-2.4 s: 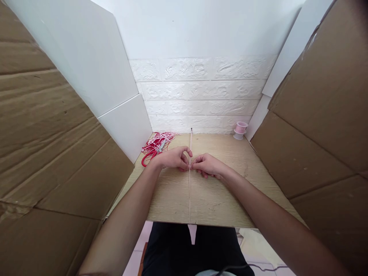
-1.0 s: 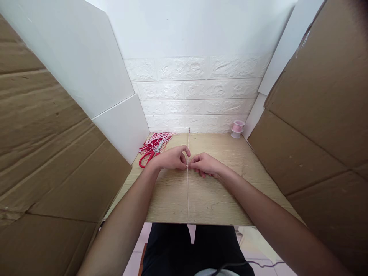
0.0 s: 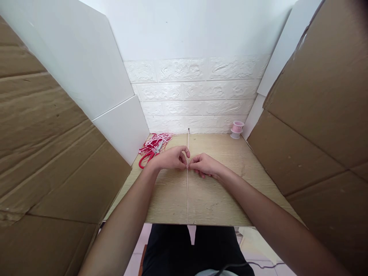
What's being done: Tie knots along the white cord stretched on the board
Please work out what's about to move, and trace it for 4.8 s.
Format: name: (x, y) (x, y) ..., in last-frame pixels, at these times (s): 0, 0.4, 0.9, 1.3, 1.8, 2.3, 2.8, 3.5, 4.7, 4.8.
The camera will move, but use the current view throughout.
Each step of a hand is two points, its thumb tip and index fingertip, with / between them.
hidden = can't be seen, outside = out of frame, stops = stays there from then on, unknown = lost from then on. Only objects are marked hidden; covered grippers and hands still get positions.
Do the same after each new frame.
left hand: (185, 168)/(189, 159) (187, 167)/(190, 162) (187, 169)/(189, 168) (184, 169)/(186, 169) (182, 169)/(185, 170) (181, 169)/(182, 170) (180, 168)/(180, 170) (187, 166)/(185, 169) (184, 166)/(181, 170) (183, 166)/(181, 169)

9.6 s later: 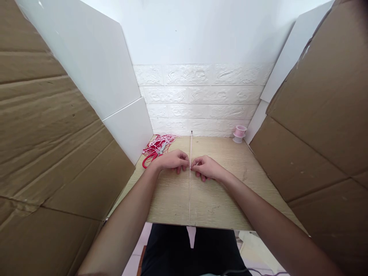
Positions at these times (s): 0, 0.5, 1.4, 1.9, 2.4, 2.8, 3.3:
right hand: (192, 169)/(192, 171) (190, 169)/(191, 171) (192, 171)/(193, 172) (192, 170)/(193, 171) (193, 169)/(194, 171) (196, 169)/(196, 171) (199, 166)/(199, 168)

